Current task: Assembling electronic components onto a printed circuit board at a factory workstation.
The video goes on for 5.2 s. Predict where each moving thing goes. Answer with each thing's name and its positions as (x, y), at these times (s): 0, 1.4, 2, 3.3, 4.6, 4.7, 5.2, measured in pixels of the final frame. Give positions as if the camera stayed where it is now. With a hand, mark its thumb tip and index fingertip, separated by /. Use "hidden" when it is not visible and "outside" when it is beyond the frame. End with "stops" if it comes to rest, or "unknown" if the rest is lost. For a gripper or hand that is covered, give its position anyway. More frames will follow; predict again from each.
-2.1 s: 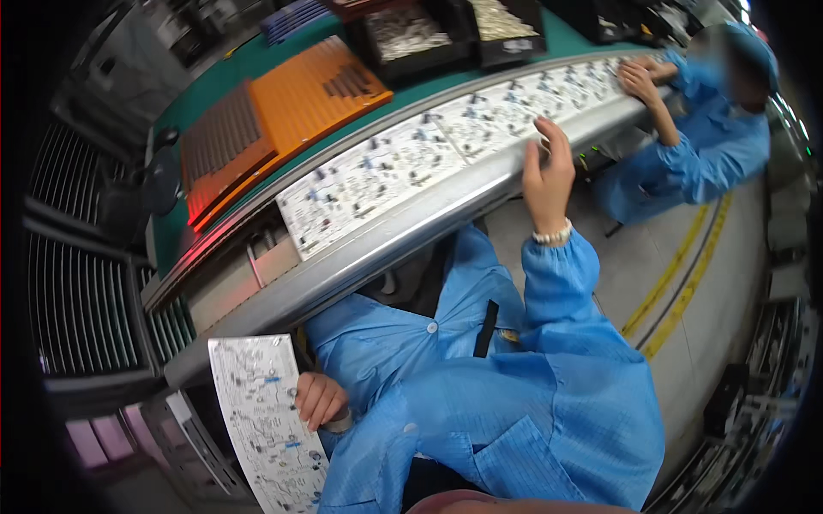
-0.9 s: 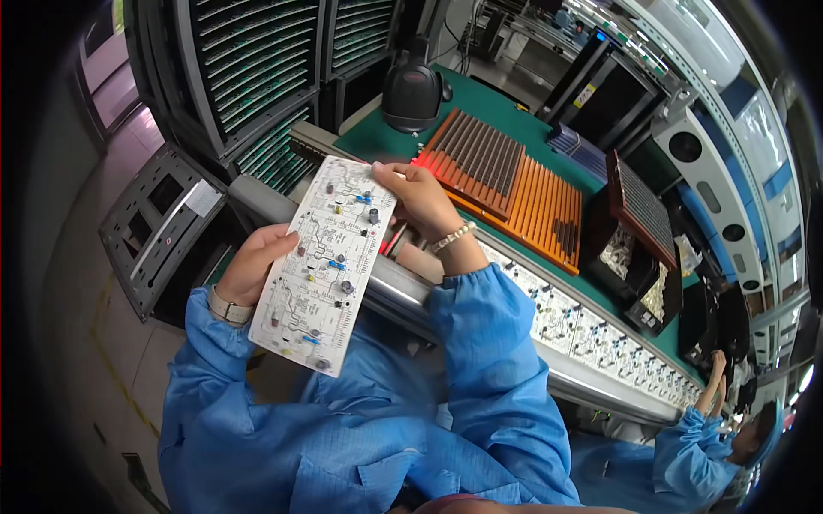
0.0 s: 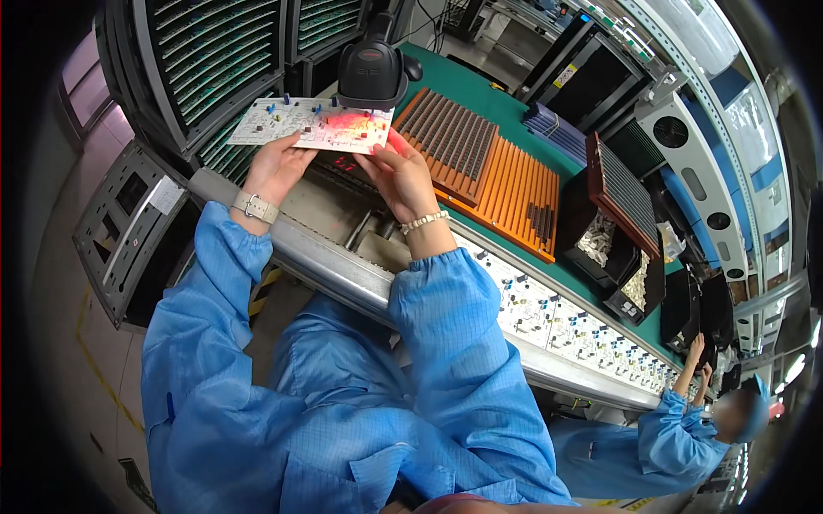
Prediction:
white printed circuit board panel: (312, 125) (305, 123) (346, 117) (352, 118) (393, 120) stops
left hand: (296, 131)/(302, 123) (282, 130)/(288, 121) (288, 122)/(299, 117) (263, 115)/(281, 112) (293, 108)/(326, 115) stops
right hand: (373, 144)/(374, 121) (358, 140)/(359, 118) (425, 135)/(416, 120) (442, 133)/(427, 124) (489, 145)/(471, 139) stops

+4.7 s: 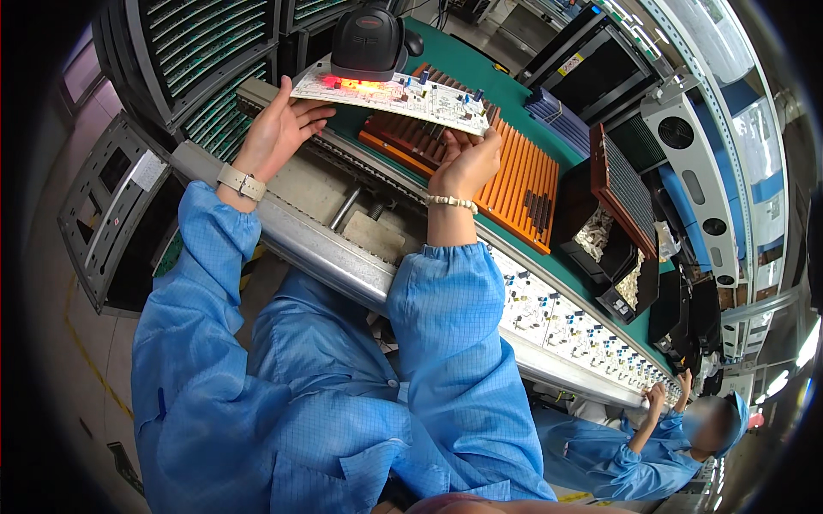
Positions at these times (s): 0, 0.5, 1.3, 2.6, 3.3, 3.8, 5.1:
white printed circuit board panel: (391, 95) (394, 95) (403, 98) (329, 117) (306, 163) (345, 196) (402, 222)
left hand: (283, 76)/(321, 86) (283, 75)/(322, 86) (294, 80)/(327, 88) (237, 104)/(244, 120) (233, 128)/(227, 137) (268, 158)/(258, 168) (438, 169)/(459, 168)
right hand: (494, 127)/(476, 119) (494, 129)/(477, 119) (498, 133)/(482, 120) (411, 124)/(410, 138) (350, 204)/(369, 216) (517, 220)/(524, 210) (519, 219)/(522, 220)

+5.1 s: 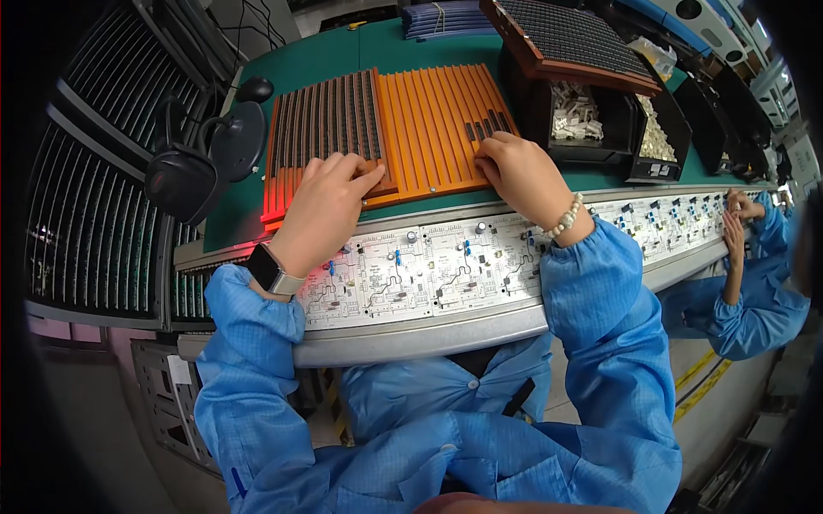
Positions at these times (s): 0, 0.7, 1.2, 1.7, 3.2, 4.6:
small black IC chip: hidden (378, 171) (416, 264) stops
left hand: (355, 193)/(375, 172) (369, 174)/(371, 166) (403, 273)/(407, 262) (403, 278)/(409, 265) (404, 276)/(400, 270) (380, 295)/(401, 272)

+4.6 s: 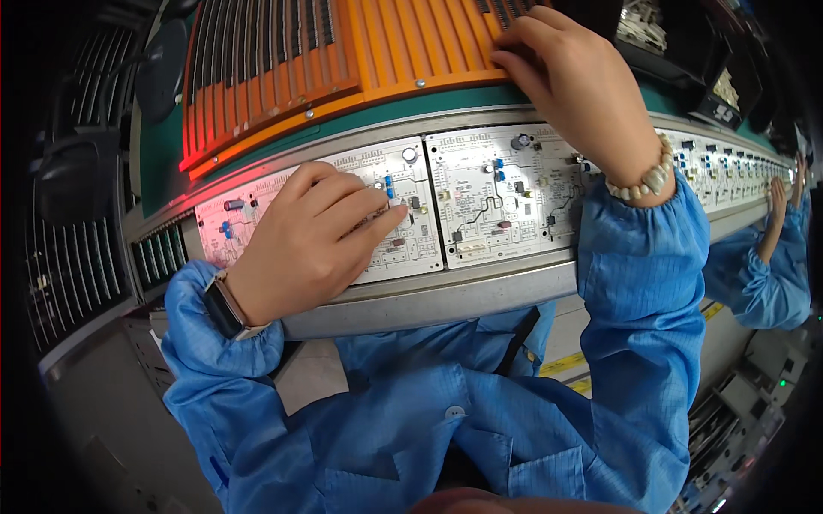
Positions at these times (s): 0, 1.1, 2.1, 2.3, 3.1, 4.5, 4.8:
small black IC chip: hidden (516, 47) (390, 243) (396, 246) (393, 248) (399, 245) (399, 245)
small black IC chip: hidden hidden hidden hidden (259, 127) (301, 158) (315, 204)
left hand: (365, 236)/(394, 205) (363, 221)/(402, 188) (223, 114)/(231, 88) (233, 102)/(235, 83) (260, 134)/(244, 124) (301, 175)/(289, 163) (310, 215)/(304, 202)
right hand: (506, 57)/(525, 57) (523, 51)/(516, 38) (397, 260)/(384, 248) (400, 254)/(389, 243) (411, 272)/(385, 245) (467, 95)/(451, 86) (566, 49)/(558, 37)

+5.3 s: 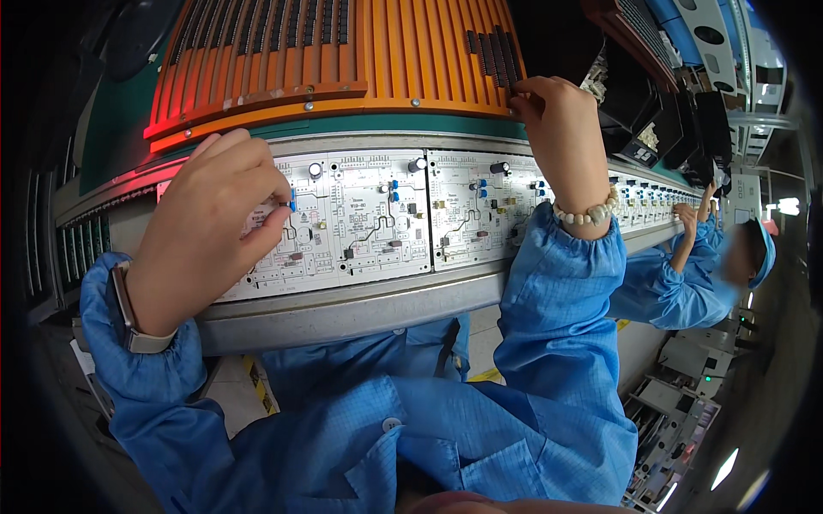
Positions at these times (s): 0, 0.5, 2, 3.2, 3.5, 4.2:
small black IC chip: (283, 204) (270, 204) (320, 215) (325, 219) (329, 217) hidden
small black IC chip: (514, 94) (515, 90) (364, 199) (367, 204) (370, 204) (374, 201)
left hand: (270, 214)/(270, 200) (262, 212)/(258, 200) (306, 229)/(308, 213) (309, 229)/(318, 214) (311, 228)/(321, 213) (323, 239)/(330, 221)
right hand: (520, 98)/(516, 88) (523, 95)/(521, 85) (384, 204)/(379, 186) (380, 203)/(388, 191) (383, 203)/(388, 191) (397, 205)/(393, 189)

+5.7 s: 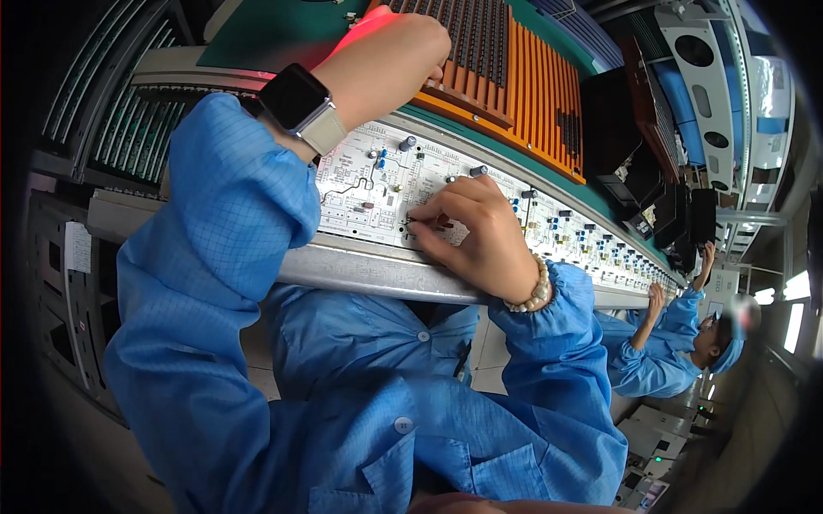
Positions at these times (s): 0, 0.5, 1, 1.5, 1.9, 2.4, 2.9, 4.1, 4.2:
small black IC chip: hidden hidden hidden hidden (466, 100) (469, 101) (455, 114) (402, 178) (403, 180)
left hand: (433, 67)/(423, 65) (436, 67)/(427, 61) (465, 94)/(459, 86) (463, 103)/(465, 93) (454, 102)/(454, 91) (456, 103)/(457, 91) (441, 116)/(441, 104) (391, 185)/(392, 171) (388, 186)/(391, 173)
right hand: (421, 232)/(421, 216) (423, 232)/(423, 221) (446, 251)/(414, 217) (449, 254)/(421, 225) (453, 257)/(422, 225) (446, 250)/(414, 218) (531, 198)/(524, 161) (449, 214)/(449, 199) (450, 209)/(450, 194)

